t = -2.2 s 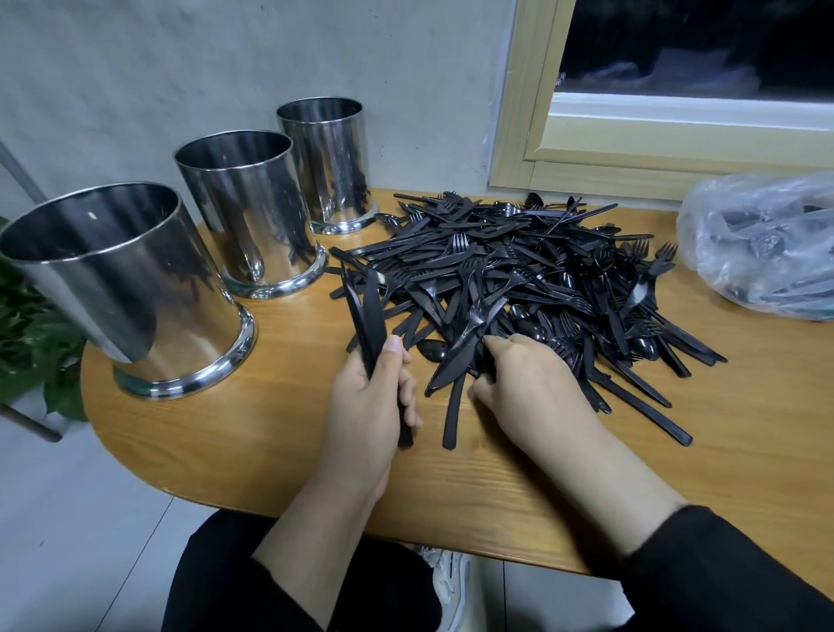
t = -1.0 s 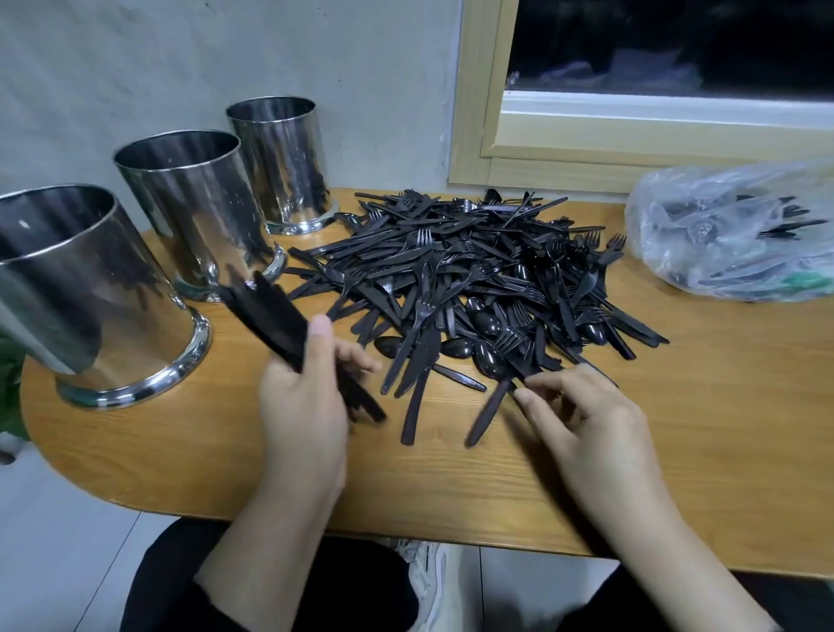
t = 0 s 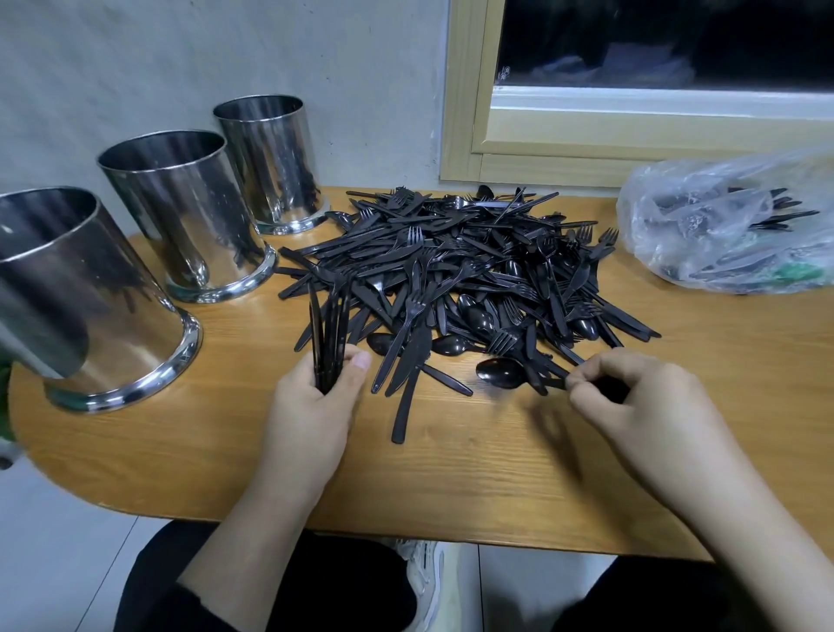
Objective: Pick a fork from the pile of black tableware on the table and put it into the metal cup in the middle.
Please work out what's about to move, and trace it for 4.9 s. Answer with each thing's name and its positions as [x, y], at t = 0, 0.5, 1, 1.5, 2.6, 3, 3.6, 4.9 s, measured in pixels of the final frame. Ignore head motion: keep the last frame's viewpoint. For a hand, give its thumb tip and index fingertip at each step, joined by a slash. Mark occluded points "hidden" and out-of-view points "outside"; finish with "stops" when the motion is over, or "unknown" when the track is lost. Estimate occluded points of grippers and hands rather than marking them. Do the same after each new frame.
bunch of black plastic knives: [328, 354] [336, 364] [311, 347] [305, 347] [306, 345] [306, 348] [347, 351] [340, 324]
bunch of black plastic spoons: [547, 379] [448, 353] [351, 373] [346, 366] [345, 364] [346, 365] [388, 370] [376, 324]
left hand: [358, 351]/[367, 358] [368, 356]/[387, 387] [342, 350]/[365, 376] [335, 353]/[343, 362] [336, 352]/[348, 357] [334, 348]/[347, 351] [382, 353]/[393, 356] [368, 321]/[382, 313]
right hand: [571, 390]/[574, 405] [456, 374]/[455, 385] [415, 363]/[420, 356] [420, 371]/[434, 367] [456, 312]/[449, 303] [546, 298]/[528, 289] [501, 331]/[488, 308] [477, 330]/[473, 299]

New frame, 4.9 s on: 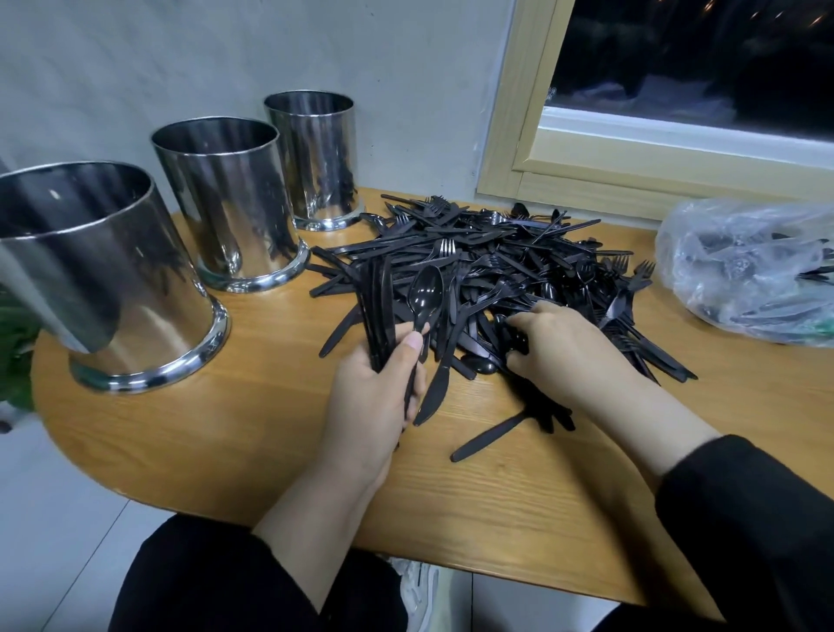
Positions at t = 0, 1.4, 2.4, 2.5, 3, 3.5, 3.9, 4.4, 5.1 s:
bunch of black plastic knives: [380, 332] [396, 337] [390, 337] [390, 338] [385, 334] [382, 333] [389, 336] [410, 344] [399, 339]
bunch of black plastic spoons: [417, 336] [430, 340] [418, 326] [418, 324] [423, 325] [418, 328] [426, 328] [441, 337] [436, 332]
black plastic spoon: hidden hidden hidden hidden hidden [497, 298] [472, 319] [459, 331] hidden
left hand: [409, 332]/[424, 325] [428, 341]/[433, 316] [421, 338]/[440, 374] [419, 337]/[438, 369] [420, 341]/[432, 343] [414, 342]/[430, 348] [419, 342]/[433, 331] [440, 350]/[458, 352] [431, 349]/[442, 379]
right hand: [512, 351]/[508, 319] [437, 294]/[446, 317] [520, 323]/[517, 320] [512, 332]/[510, 315] [507, 334]/[487, 304] [514, 293]/[508, 291] [505, 253]/[502, 254] [470, 265]/[470, 264] [475, 357]/[473, 341]

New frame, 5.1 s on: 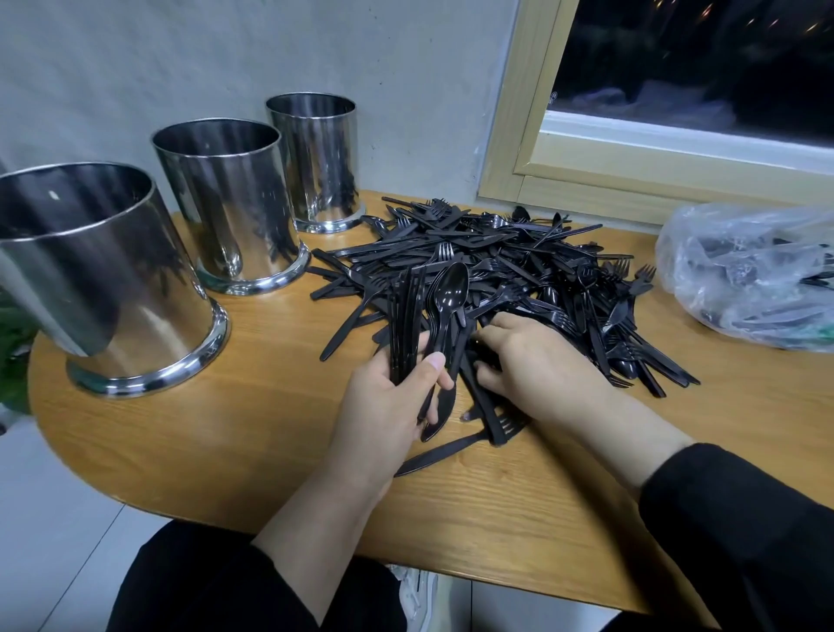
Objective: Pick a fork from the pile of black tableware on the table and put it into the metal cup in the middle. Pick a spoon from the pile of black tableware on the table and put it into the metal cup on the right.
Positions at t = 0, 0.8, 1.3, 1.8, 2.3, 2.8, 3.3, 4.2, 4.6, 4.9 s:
bunch of black plastic knives: [403, 344] [402, 343] [409, 348] [420, 347] [293, 275] outside [231, 170] [311, 106] stops
bunch of black plastic spoons: [439, 336] [437, 334] [445, 339] [456, 338] [412, 211] [91, 152] [99, 237] [99, 237] [99, 237] hidden
black plastic spoon: hidden [526, 315] [469, 329] hidden hidden hidden hidden hidden hidden hidden
left hand: [434, 353]/[446, 384] [434, 352]/[446, 378] [438, 357]/[452, 347] [442, 356]/[450, 390] [274, 248]/[308, 276] outside [215, 166]/[225, 210] [297, 161]/[313, 149] [441, 375]/[396, 308] [510, 397]/[457, 328]
right hand: [478, 362]/[476, 346] [533, 265]/[527, 266] [491, 278]/[497, 283] [463, 290]/[454, 258] [413, 137]/[400, 112] [17, 75]/[7, 51] [52, 17]/[123, 102] [339, 63]/[387, 57] [546, 354]/[540, 346] [555, 433]/[561, 384]

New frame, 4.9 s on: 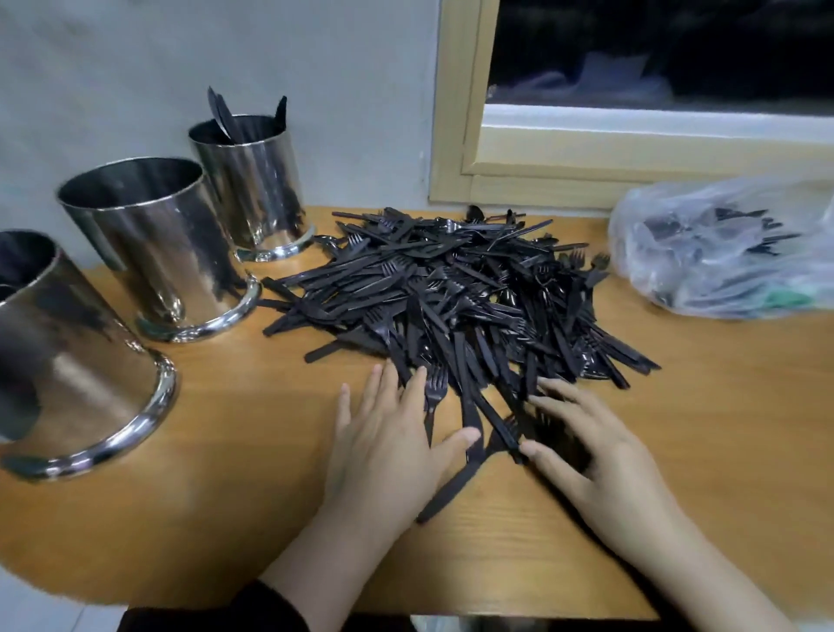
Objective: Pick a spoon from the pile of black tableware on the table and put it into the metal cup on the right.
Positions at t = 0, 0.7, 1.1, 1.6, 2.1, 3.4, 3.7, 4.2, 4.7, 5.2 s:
bunch of black plastic forks: [467, 474] [468, 451] [452, 450] [501, 407] [552, 417] [480, 373] [523, 407] [515, 390] [490, 381] [455, 401]
black plastic fork: hidden hidden hidden [607, 404] [588, 404] hidden hidden hidden hidden hidden
black plastic fork: hidden hidden hidden hidden hidden [635, 394] [572, 405] hidden hidden hidden
black plastic fork: hidden hidden hidden hidden hidden hidden hidden [582, 399] [579, 393] [422, 416]
black plastic fork: [431, 407] [431, 407] [431, 407] [431, 407] [431, 407] [431, 407] [431, 407] [431, 407] [428, 417] [425, 428]
left hand: [477, 418]/[418, 349] [479, 469]/[459, 455] [449, 447]/[446, 459] [491, 417]/[509, 430] [540, 421]/[556, 426] [482, 392]/[495, 392] [513, 416]/[533, 403] [509, 405]/[523, 413] [483, 392]/[512, 400] [449, 410]/[475, 420]
right hand: [524, 450]/[527, 396] [557, 454]/[553, 401] [576, 441]/[559, 416] [632, 443]/[630, 417] [663, 403]/[627, 406] [682, 390]/[678, 390] [601, 395]/[604, 393] [587, 410]/[583, 399] [617, 437]/[623, 449] [467, 473]/[466, 484]

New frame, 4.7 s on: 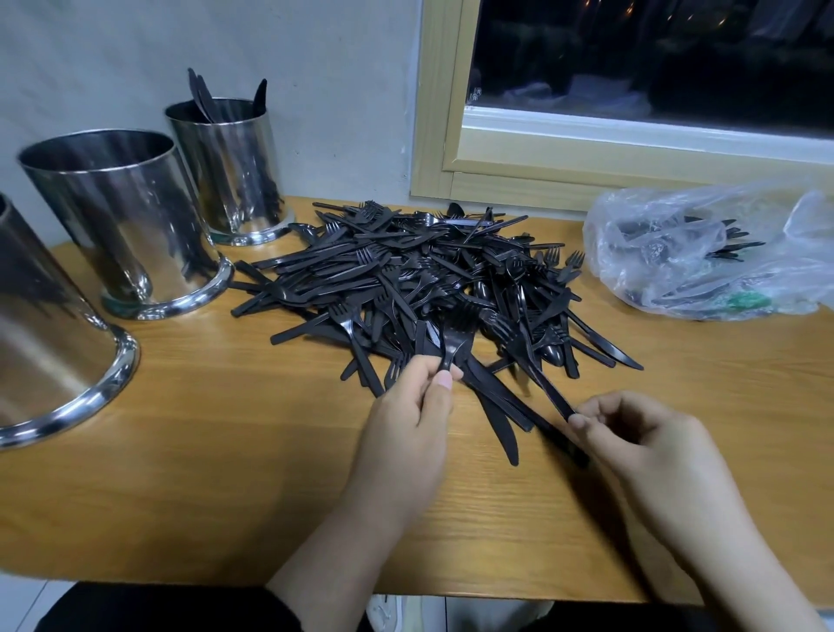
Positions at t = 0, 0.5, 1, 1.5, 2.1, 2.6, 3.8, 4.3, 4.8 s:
bunch of black plastic forks: [448, 358] [411, 377] [271, 347] [276, 342] [286, 348] [247, 356] [244, 374] [282, 349] [278, 354]
black plastic fork: [537, 375] [378, 390] hidden hidden hidden hidden hidden hidden hidden
black plastic fork: [391, 405] [381, 414] [371, 423] [393, 411] [307, 411] hidden hidden hidden hidden
black plastic fork: [358, 352] [358, 352] [358, 352] [358, 352] [358, 352] [337, 366] [352, 392] [311, 376] hidden
left hand: [441, 369]/[469, 378] [405, 385]/[431, 396] [280, 354]/[316, 369] [271, 354]/[307, 384] [295, 357]/[323, 379] [265, 351]/[297, 378] [282, 359]/[280, 408] [310, 340]/[319, 374] [310, 341]/[306, 385]
right hand: [571, 419]/[576, 430] [420, 448]/[416, 457] [364, 412]/[403, 417] [385, 421]/[413, 423] [309, 398]/[311, 418] [343, 387]/[358, 373] [354, 404]/[364, 409] [348, 404]/[359, 398] [406, 392]/[405, 377]

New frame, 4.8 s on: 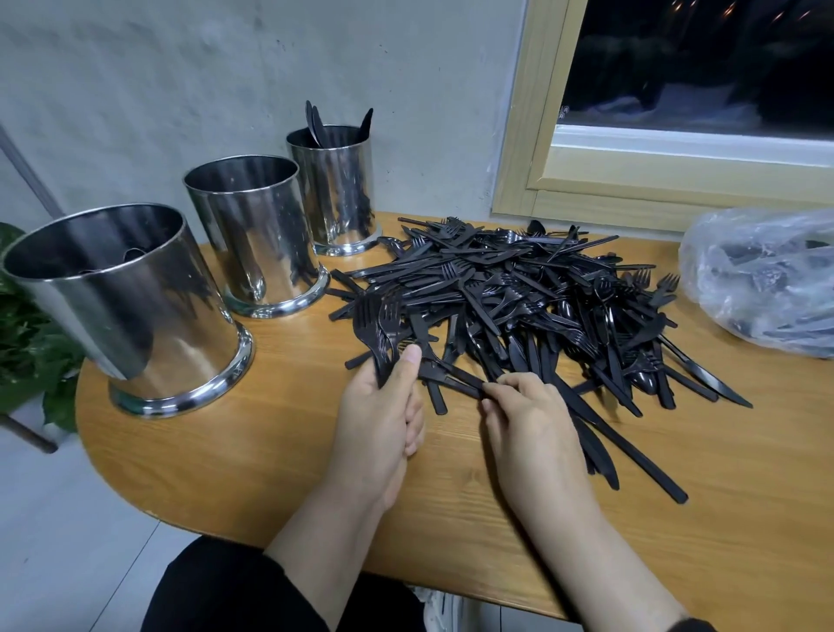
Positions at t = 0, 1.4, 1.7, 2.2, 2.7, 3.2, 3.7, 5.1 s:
bunch of black plastic forks: [382, 358] [349, 358] [357, 359] [358, 359] [432, 362] [486, 340] [475, 340] [505, 348]
black plastic fork: [469, 379] [455, 382] [453, 390] [451, 395] [478, 372] [508, 354] [497, 343] hidden
left hand: [411, 349]/[405, 389] [375, 350]/[377, 377] [381, 351]/[381, 379] [383, 355]/[383, 382] [469, 357]/[470, 372] [500, 331]/[511, 351] [499, 342]/[506, 346] [535, 355]/[527, 379]
right hand: [491, 406]/[489, 391] [472, 419]/[463, 386] [473, 415]/[456, 390] [479, 420]/[462, 411] [494, 398]/[482, 379] [583, 356]/[589, 325] [628, 300]/[623, 300] [685, 342]/[671, 334]

